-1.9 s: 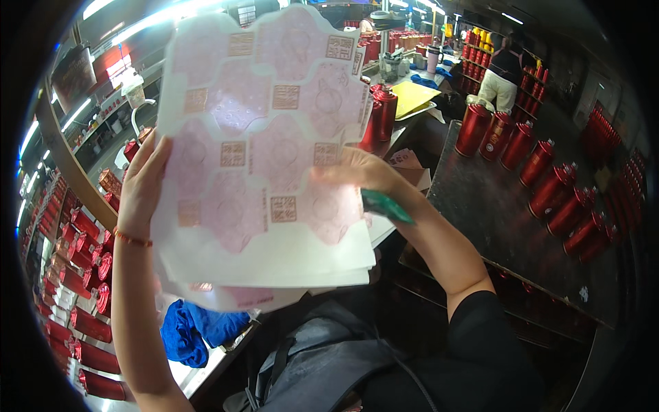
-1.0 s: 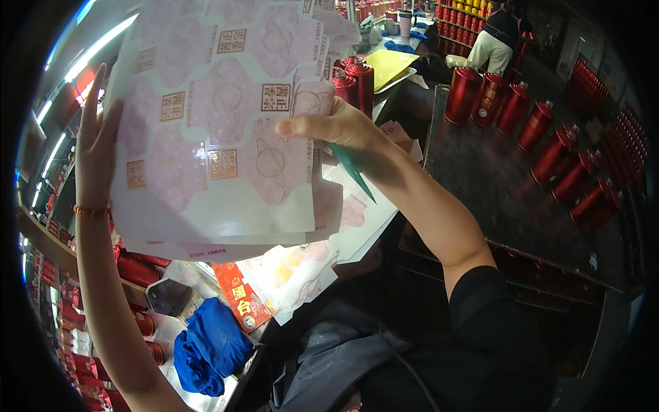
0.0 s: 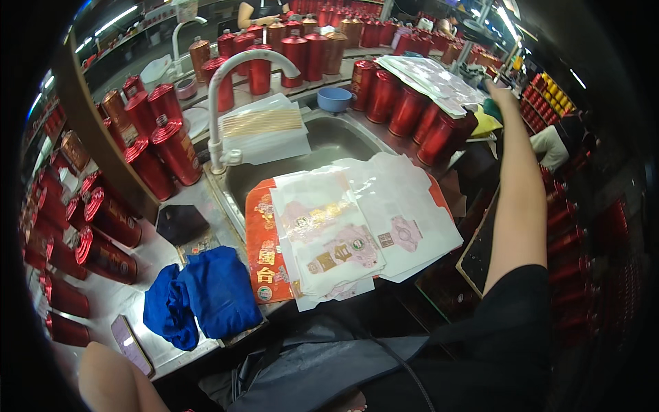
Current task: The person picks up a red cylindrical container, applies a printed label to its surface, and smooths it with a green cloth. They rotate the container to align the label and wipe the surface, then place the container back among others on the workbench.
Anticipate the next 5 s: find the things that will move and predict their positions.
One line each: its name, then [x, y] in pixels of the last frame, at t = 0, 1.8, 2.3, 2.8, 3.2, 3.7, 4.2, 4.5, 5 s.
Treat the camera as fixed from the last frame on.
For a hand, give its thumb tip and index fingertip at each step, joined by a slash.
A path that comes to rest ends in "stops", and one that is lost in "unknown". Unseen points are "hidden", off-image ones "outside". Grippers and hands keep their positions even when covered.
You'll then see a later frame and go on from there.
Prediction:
green squeegee: [492, 109] [259, 89] [288, 81] [367, 35] [284, 251] [303, 345] [367, 224] [352, 204] [324, 172]
red cylindrical bottle: hidden [248, 87] [288, 68] [324, 27] [221, 280] [208, 277] [189, 294] [191, 285] [201, 282]
label decal with gold characters: [317, 218] [317, 218] [317, 218] [317, 218] [317, 218] [317, 218] [311, 220] [307, 213] [304, 203]
right hand: [483, 75]/[502, 87] [235, 74]/[250, 67] [276, 59]/[309, 54] [332, 0]/outside [214, 248]/[202, 211] [266, 304]/[265, 332] [340, 207]/[347, 203] [323, 201]/[325, 177] [295, 179]/[303, 177]

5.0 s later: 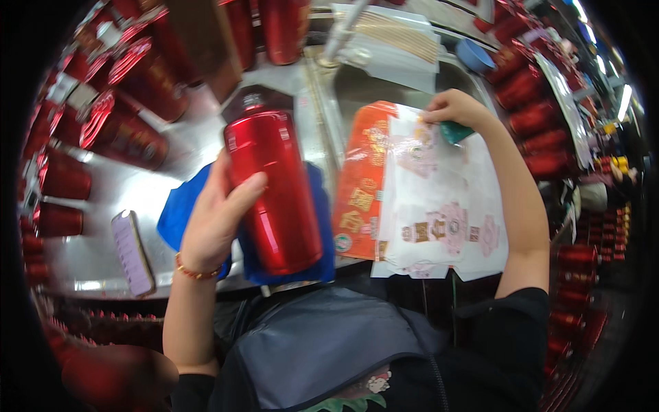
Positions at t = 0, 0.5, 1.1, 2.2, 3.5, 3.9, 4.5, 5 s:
green squeegee: [455, 131] [464, 175] [353, 184] [331, 166] [325, 162] [322, 165] [348, 166] [343, 187]
label decal with gold characters: [418, 147] [401, 144] [284, 205] [280, 186] stops
left hand: [258, 175]/[251, 140] [281, 170]/[235, 125] [258, 213]/[232, 149] [274, 219]/[235, 153] [259, 161]/[227, 126] [258, 157]/[231, 122] [246, 148]/[233, 121] [239, 141]/[236, 117]
right hand: [424, 118]/[430, 120] [440, 125]/[441, 118] [300, 146]/[297, 139] [271, 127]/[274, 122] [264, 124]/[273, 117] [261, 122]/[273, 118] [290, 112]/[291, 89] [286, 141]/[286, 109]

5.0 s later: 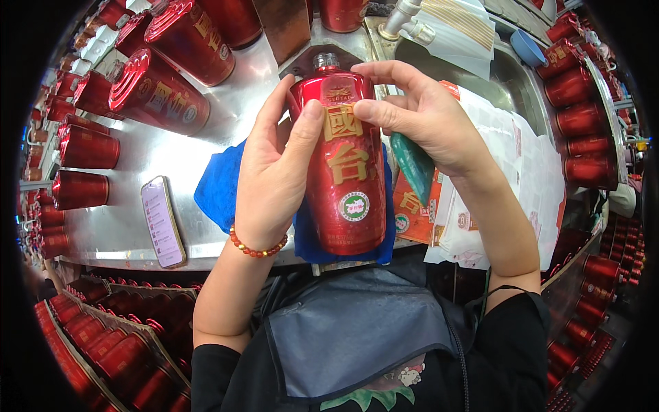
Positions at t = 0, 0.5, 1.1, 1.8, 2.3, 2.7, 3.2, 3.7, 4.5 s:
green squeegee: [413, 165] [408, 161] [413, 148] [376, 64] [371, 52] [395, 58] [418, 141] [411, 192] [406, 244]
label decal with gold characters: [347, 158] [346, 159] [347, 157] [350, 159] [345, 158] [339, 156] [334, 152] [344, 149] [348, 145]
left hand: [308, 102]/[296, 79] [321, 93]/[310, 76] [345, 109]/[311, 77] [347, 111]/[312, 80] [342, 111]/[309, 79] [334, 113]/[307, 80] [311, 161]/[287, 110] [340, 171]/[320, 124] [301, 171]/[304, 133]
right hand: [358, 108]/[354, 76] [353, 104]/[347, 76] [368, 77]/[358, 76] [367, 76]/[359, 47] [366, 59]/[359, 37] [382, 77]/[378, 60] [406, 144]/[400, 129] [419, 149]/[392, 163] [369, 205]/[369, 156]

